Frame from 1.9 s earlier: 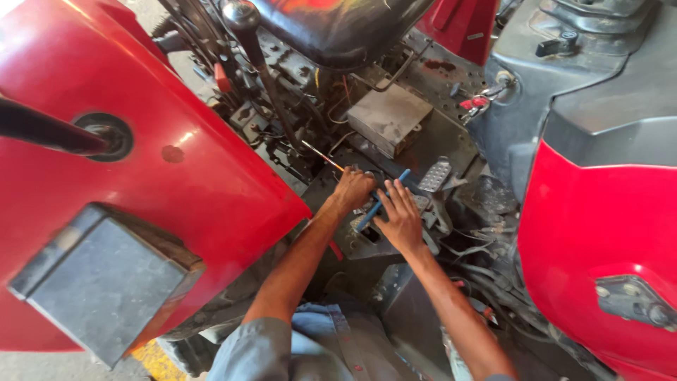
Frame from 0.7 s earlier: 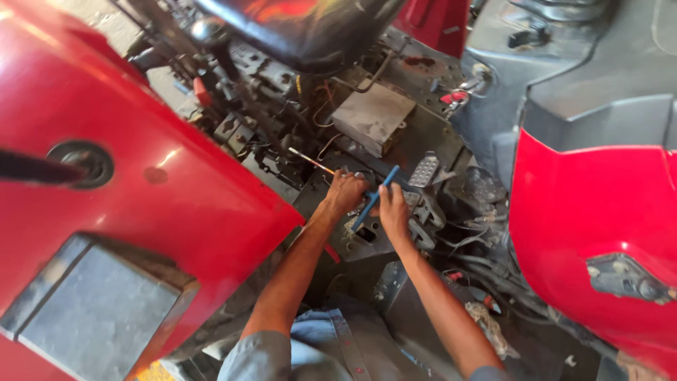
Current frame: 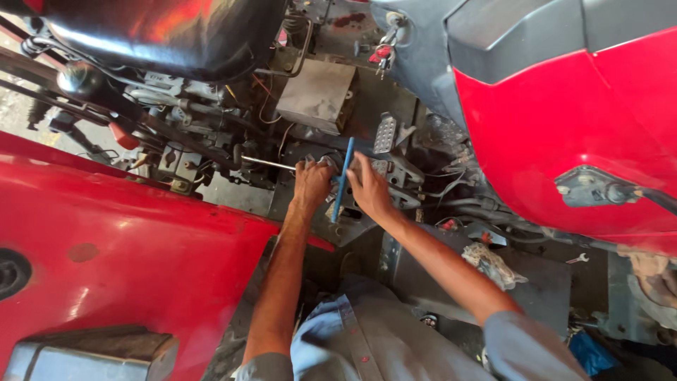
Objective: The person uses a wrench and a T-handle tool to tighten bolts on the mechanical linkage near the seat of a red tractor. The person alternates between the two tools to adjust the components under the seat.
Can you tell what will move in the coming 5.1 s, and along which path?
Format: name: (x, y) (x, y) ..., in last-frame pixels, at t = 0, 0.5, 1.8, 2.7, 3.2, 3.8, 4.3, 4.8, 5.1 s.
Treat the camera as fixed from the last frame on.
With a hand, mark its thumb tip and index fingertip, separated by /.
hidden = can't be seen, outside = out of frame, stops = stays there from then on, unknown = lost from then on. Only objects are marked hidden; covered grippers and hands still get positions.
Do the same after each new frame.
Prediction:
right hand: (346, 172)/(352, 160) (347, 160)/(341, 179) (333, 196)/(341, 174) (346, 165)/(345, 188) (341, 208)/(336, 182) (346, 194)/(336, 169) (343, 174)/(353, 161) (349, 167)/(349, 176) (348, 176)/(351, 154)

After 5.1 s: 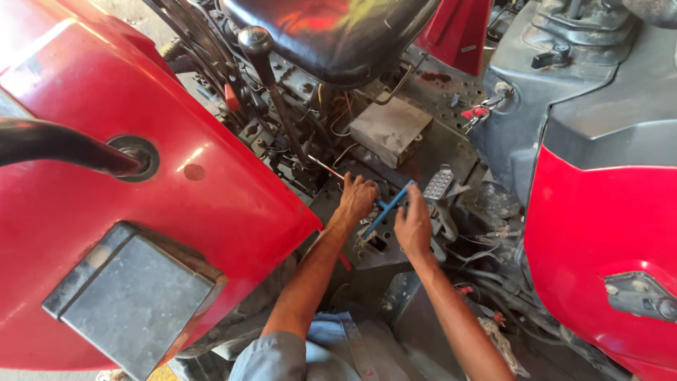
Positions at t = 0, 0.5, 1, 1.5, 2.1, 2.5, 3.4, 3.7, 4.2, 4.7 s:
blue T-handle socket wrench: (359, 188) (364, 189) (361, 190) (362, 189) (363, 193) (363, 197) (361, 195) (369, 193) (367, 187) (329, 169)
left hand: (370, 203)/(375, 197) (372, 204)/(381, 199) (376, 203)/(381, 192) (370, 202)/(378, 194) (373, 203)/(382, 193) (369, 206)/(378, 195) (380, 207)/(383, 202) (386, 207)/(390, 204) (372, 188)/(374, 179) (334, 169)/(337, 164)
right hand: (399, 205)/(411, 187) (394, 195)/(390, 202) (384, 216)/(406, 195) (403, 202)/(415, 191) (395, 204)/(400, 198) (385, 227)/(398, 202) (400, 209)/(403, 208) (397, 202)/(395, 201) (393, 180)/(392, 176) (318, 150)/(308, 125)

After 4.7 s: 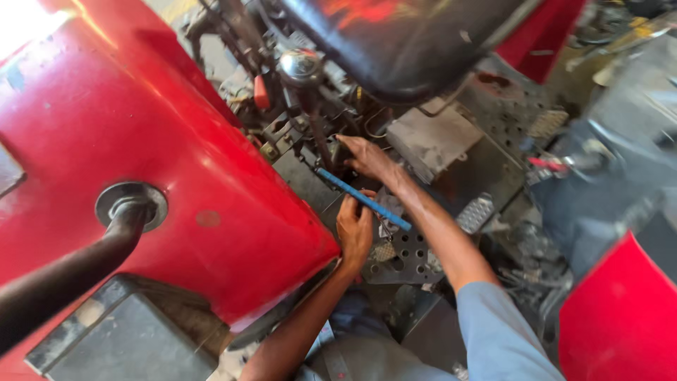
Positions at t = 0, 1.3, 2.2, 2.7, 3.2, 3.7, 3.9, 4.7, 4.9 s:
blue T-handle socket wrench: (361, 201) (354, 191) (356, 196) (356, 195) (356, 196) (358, 195) (398, 202) (400, 235) (399, 233)
left hand: (367, 203)/(371, 196) (359, 187)/(361, 183) (363, 190)/(364, 186) (363, 189)/(364, 185) (363, 189)/(364, 186) (368, 189)/(370, 185) (403, 206)/(407, 193) (416, 258)/(423, 252) (415, 255)/(420, 252)
right hand: (346, 163)/(338, 136) (337, 160)/(330, 157) (337, 162)/(332, 160) (342, 163)/(332, 161) (336, 161)/(330, 160) (339, 164)/(332, 161) (358, 172)/(353, 151) (416, 266)/(424, 255) (415, 263)/(422, 254)

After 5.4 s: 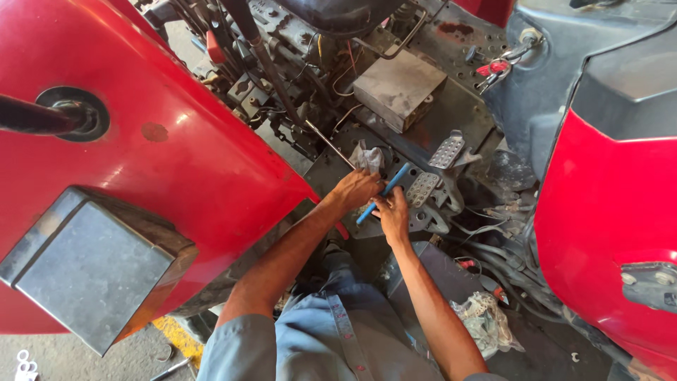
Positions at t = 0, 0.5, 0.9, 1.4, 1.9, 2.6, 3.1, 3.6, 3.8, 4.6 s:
left hand: (373, 194)/(379, 188) (372, 193)/(378, 188) (372, 191)/(372, 188) (371, 191)/(371, 188) (369, 192)/(371, 189) (364, 192)/(364, 189) (364, 181)/(366, 182) (365, 181)/(371, 175) (366, 181)/(372, 174) (370, 177)/(374, 170)
right hand: (375, 197)/(380, 189) (375, 198)/(380, 189) (374, 197)/(380, 183) (374, 196)/(380, 183) (375, 195)/(380, 182) (381, 187)/(376, 188) (376, 195)/(396, 173) (371, 197)/(390, 177) (372, 191)/(389, 182) (379, 173)/(383, 177)

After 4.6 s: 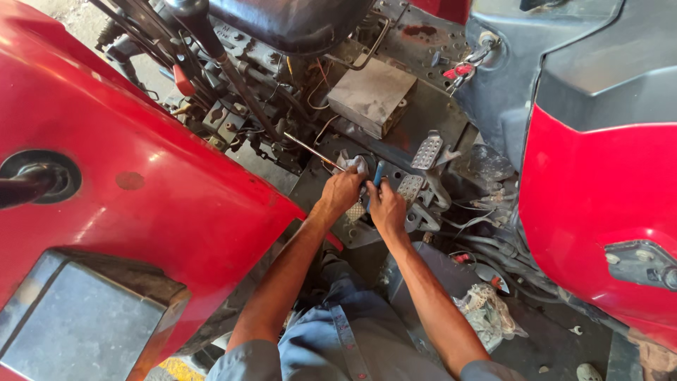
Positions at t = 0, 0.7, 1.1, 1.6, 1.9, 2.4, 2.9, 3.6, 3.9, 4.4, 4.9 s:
blue T-handle socket wrench: (344, 170) (338, 172) (346, 170) (341, 176) (345, 175) (341, 177) (343, 170) (345, 179) (343, 178) (389, 174) (338, 166)
left hand: (360, 186)/(363, 178) (354, 187)/(361, 183) (356, 186)/(365, 177) (352, 188)/(358, 184) (353, 185)/(359, 170) (351, 188)/(357, 182) (355, 185)/(360, 177) (351, 188)/(354, 182) (353, 194)/(354, 191) (381, 187)/(379, 177) (306, 155)/(292, 149)
right hand: (368, 182)/(373, 185) (368, 202)/(385, 177) (372, 184)/(374, 197) (366, 212)/(372, 181) (367, 192)/(381, 182) (374, 196)/(392, 173) (367, 194)/(385, 180) (374, 190)/(375, 194) (372, 200)/(373, 195) (398, 187)/(394, 178) (336, 177)/(333, 188)

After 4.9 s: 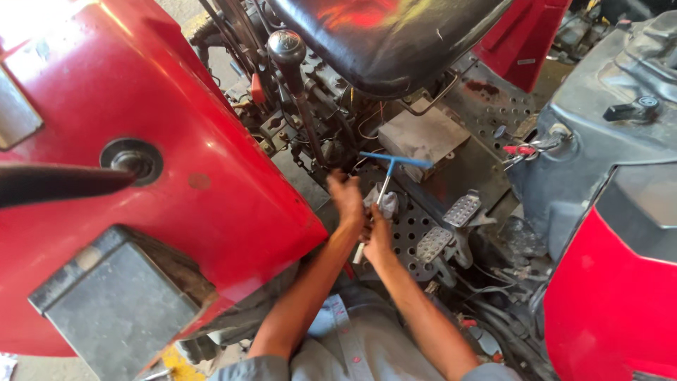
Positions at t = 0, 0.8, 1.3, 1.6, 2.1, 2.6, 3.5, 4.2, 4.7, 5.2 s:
blue T-handle socket wrench: (381, 196) (364, 199) (379, 194) (391, 194) (373, 192) (391, 193) (410, 185) (463, 184) (453, 171) (449, 173)
left hand: (354, 178)/(342, 169) (335, 154)/(323, 130) (341, 157)/(323, 134) (342, 157)/(325, 131) (339, 156)/(319, 132) (342, 157)/(321, 132) (339, 158)/(318, 134) (342, 157)/(316, 135) (343, 156)/(313, 137) (336, 156)/(310, 137)
right hand: (375, 206)/(370, 216) (357, 211)/(356, 226) (369, 206)/(369, 220) (381, 205)/(376, 216) (367, 198)/(367, 211) (381, 204)/(377, 217) (402, 205)/(393, 210) (461, 178)/(460, 181) (426, 175)/(458, 167) (416, 181)/(427, 172)

